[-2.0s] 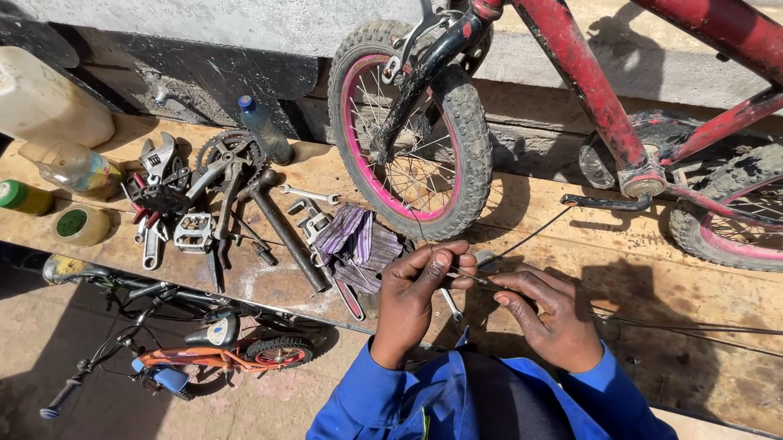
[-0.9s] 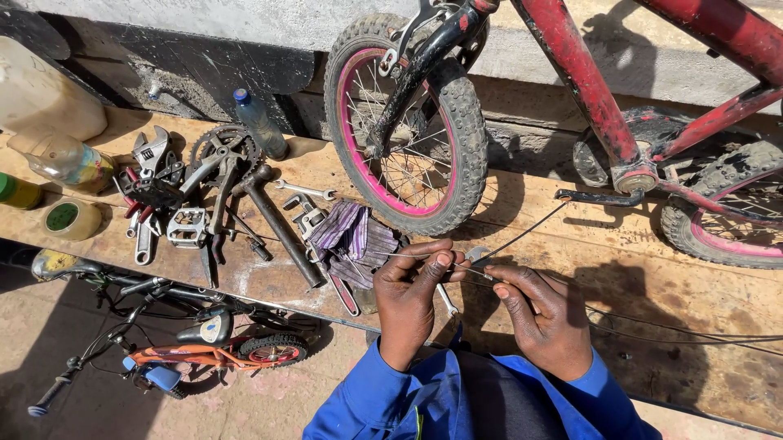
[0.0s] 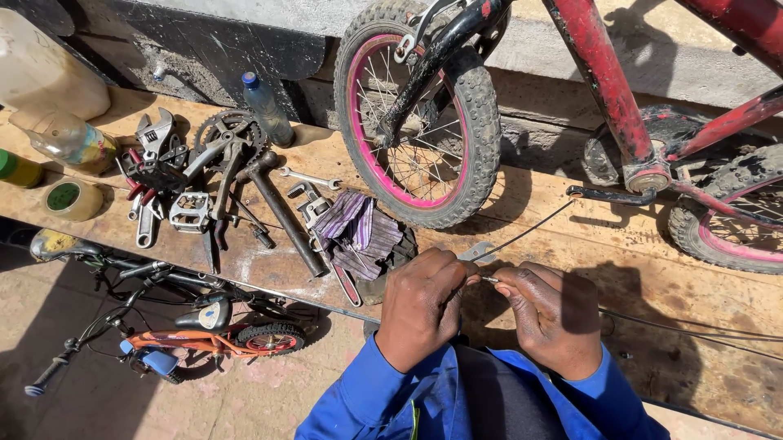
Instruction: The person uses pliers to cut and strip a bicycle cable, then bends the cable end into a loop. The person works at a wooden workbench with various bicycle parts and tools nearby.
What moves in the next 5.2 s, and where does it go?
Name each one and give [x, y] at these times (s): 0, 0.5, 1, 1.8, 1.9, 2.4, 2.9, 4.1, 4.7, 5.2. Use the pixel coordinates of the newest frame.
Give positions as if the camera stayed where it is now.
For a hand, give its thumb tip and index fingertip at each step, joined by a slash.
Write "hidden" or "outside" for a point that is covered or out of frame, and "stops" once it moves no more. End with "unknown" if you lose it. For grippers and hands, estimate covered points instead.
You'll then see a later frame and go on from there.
red-handled pliers: [127, 175] [127, 175] [127, 175] [127, 175] [130, 172] [139, 171] [85, 122] [456, 295] [500, 298] [568, 298]
bicycle cable with black housing: [492, 280] [488, 278] [479, 274] [357, 226] [346, 226] [325, 218] [344, 226] [435, 278] [490, 284] [527, 296]
left hand: [470, 275]/[471, 280] [476, 278]/[477, 281] [426, 263]/[422, 260] [115, 188]/[120, 191] [122, 183]/[133, 193] [142, 182]/[137, 194] [43, 133]/[46, 134] [447, 301]/[463, 285] [499, 306]/[505, 295] [566, 287]/[575, 277]
right hand: [507, 285]/[499, 273] [504, 286]/[495, 275] [490, 283]/[483, 266] [418, 237]/[411, 229] [399, 244]/[393, 226] [376, 231]/[376, 218] [385, 238]/[387, 226] [447, 303]/[455, 266] [520, 306]/[511, 300] [590, 289]/[581, 289]

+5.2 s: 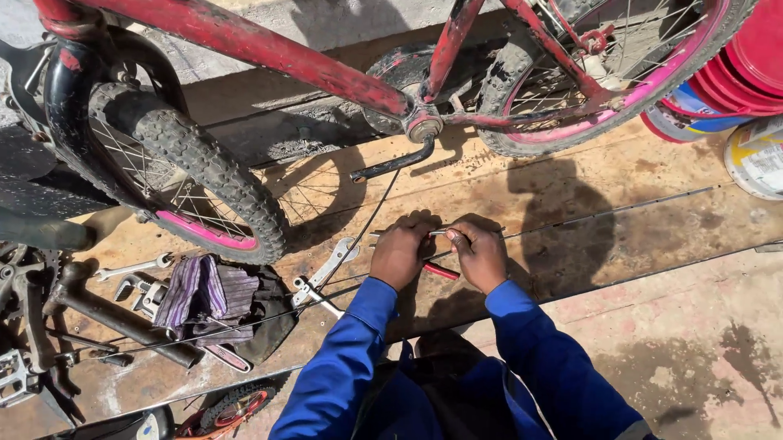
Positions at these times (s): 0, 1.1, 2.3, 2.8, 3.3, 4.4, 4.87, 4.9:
red-handled pliers: [439, 251] [423, 250] [494, 218] [438, 267] [557, 230] [545, 359] outside outside
bicycle cable with black housing: [404, 268] [378, 279] [364, 273] [353, 279] [404, 275] outside outside outside
left hand: [430, 244]/[435, 229] [411, 253]/[408, 242] [392, 272]/[385, 259] [426, 269]/[418, 271] [230, 309]/[180, 311] [272, 437]/[333, 407] outside outside
right hand: [454, 232]/[448, 235] [428, 266]/[433, 241] [478, 248]/[503, 256] [446, 273]/[468, 276] [548, 241]/[567, 262] [550, 384]/[545, 370] outside outside

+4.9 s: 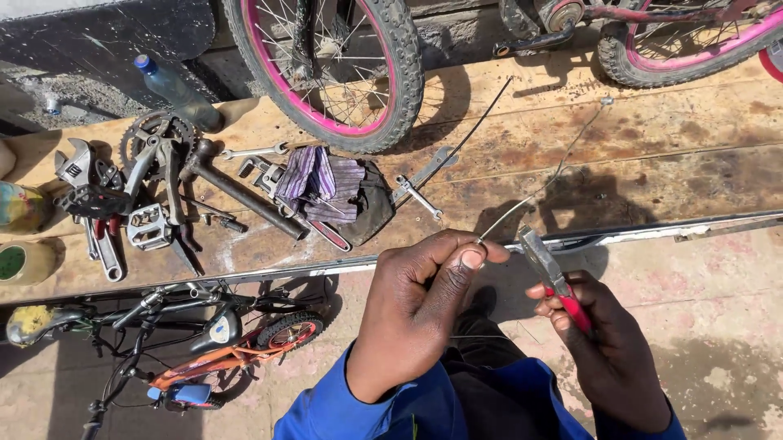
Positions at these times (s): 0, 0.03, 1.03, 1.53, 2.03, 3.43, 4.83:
red-handled pliers: [555, 281] [555, 283] [531, 283] [535, 284] [537, 283] [531, 272] [564, 217]
bicycle cable with black housing: [459, 287] [457, 290] [457, 254] [460, 256] [465, 254] [467, 234] [376, 320]
left hand: [478, 246]/[505, 257] [477, 249]/[503, 261] [467, 268]/[471, 244] [470, 269]/[456, 280] [462, 279]/[462, 267] [456, 277]/[472, 225] [90, 363]/[93, 356]
right hand: [560, 314]/[547, 293] [558, 318]/[543, 300] [543, 329]/[528, 318] [547, 333]/[534, 315] [540, 331]/[541, 314] [540, 316]/[535, 288] [530, 236]/[546, 225]

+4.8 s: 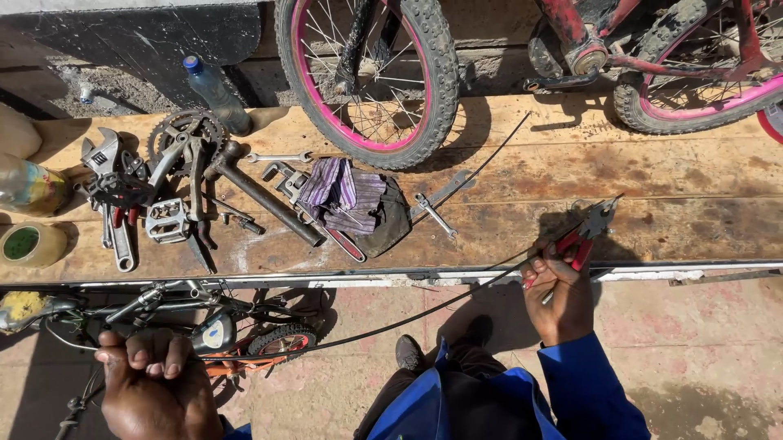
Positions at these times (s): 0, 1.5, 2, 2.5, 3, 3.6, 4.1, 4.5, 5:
red-handled pliers: [577, 242] hidden [502, 324] [478, 323] [528, 295] [503, 270] [493, 294] [609, 192] [570, 204]
bicycle cable with black housing: [391, 326] [521, 362] [462, 281] [450, 296] [342, 268] [504, 251] [560, 187] [523, 169] [516, 177]
left hand: [103, 344]/[107, 337] [484, 362]/[536, 360] [457, 278]/[497, 289] [405, 266]/[444, 254] [77, 236]/[72, 215] [501, 191]/[520, 183] [594, 157]/[609, 170] [532, 177]/[543, 158] [499, 199]/[528, 159]
right hand: [543, 258]/[560, 248] [493, 297]/[480, 276] [481, 315]/[492, 321] [479, 319]/[495, 328] [544, 315]/[553, 301] [536, 242]/[520, 242] [494, 264]/[492, 260] [602, 207]/[580, 215] [597, 242]/[573, 185]

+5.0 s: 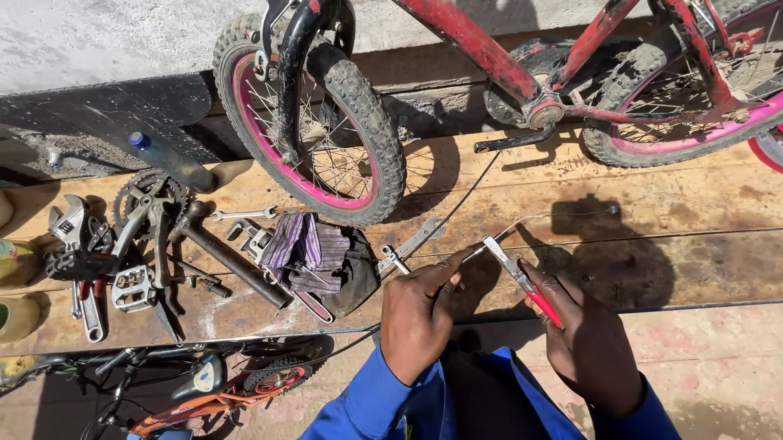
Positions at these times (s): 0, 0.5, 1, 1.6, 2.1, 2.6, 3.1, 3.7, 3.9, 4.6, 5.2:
red-handled pliers: [525, 282] [502, 291] [512, 289] [504, 278] [512, 276] [515, 280] [512, 284] [505, 289] [511, 290] [513, 290] [510, 279]
left hand: [440, 293]/[467, 251] [448, 266]/[466, 279] [465, 271]/[461, 280] [456, 257]/[445, 266] [462, 260]/[455, 259] [464, 264]/[461, 262] [458, 260]/[448, 273] [449, 271]/[445, 279] [470, 275]/[460, 277] [473, 277]/[465, 276] [458, 260]/[449, 279]
right hand: [556, 323]/[526, 265] [540, 325]/[506, 275] [553, 326]/[514, 272] [546, 309]/[505, 261] [554, 315]/[515, 260] [552, 319]/[517, 265] [545, 324]/[513, 268] [545, 330]/[506, 275] [551, 330]/[511, 274] [547, 331]/[519, 277] [539, 322]/[520, 266]

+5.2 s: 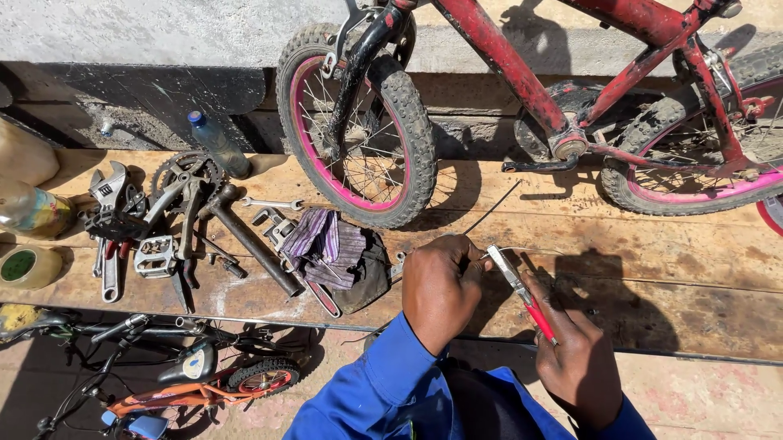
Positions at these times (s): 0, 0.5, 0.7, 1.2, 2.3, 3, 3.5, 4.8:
red-handled pliers: [521, 292] [520, 292] [521, 290] [529, 292] [526, 294] [658, 273] [764, 279] [518, 297]
bicycle cable with black housing: [480, 259] [476, 256] [474, 255] [477, 259] [478, 256] [446, 273] [452, 294] [484, 259]
left hand: [476, 262]/[467, 277] [479, 262]/[461, 274] [480, 262]/[463, 267] [467, 264]/[480, 278] [485, 260]/[463, 267] [451, 273]/[458, 270] [448, 294]/[457, 286] [488, 262]/[490, 255]
right hand: [545, 337]/[532, 280] [549, 334]/[530, 275] [543, 332]/[529, 279] [555, 336]/[535, 280] [547, 334]/[532, 281] [658, 310]/[672, 274] [747, 305]/[765, 287] [519, 321]/[510, 324]

